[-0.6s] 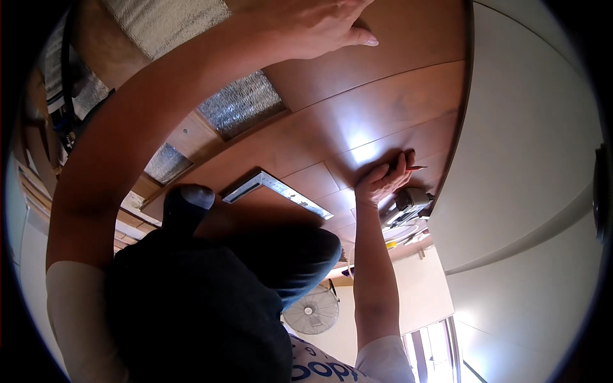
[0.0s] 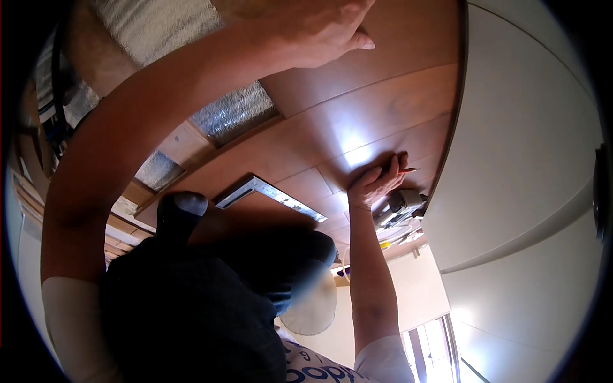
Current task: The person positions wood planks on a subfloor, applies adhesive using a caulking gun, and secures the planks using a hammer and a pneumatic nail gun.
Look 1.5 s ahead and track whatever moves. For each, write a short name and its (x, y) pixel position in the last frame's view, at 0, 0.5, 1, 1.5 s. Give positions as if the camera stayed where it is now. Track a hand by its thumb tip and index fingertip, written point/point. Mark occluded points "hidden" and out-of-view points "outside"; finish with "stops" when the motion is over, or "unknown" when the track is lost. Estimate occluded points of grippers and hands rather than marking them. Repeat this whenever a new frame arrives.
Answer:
short brown wood plank: (378, 52) (368, 55) (372, 43) (365, 42)
left hand: (359, 38)/outside (363, 36)/outside (358, 49)/(347, 6) (362, 25)/(334, 5)

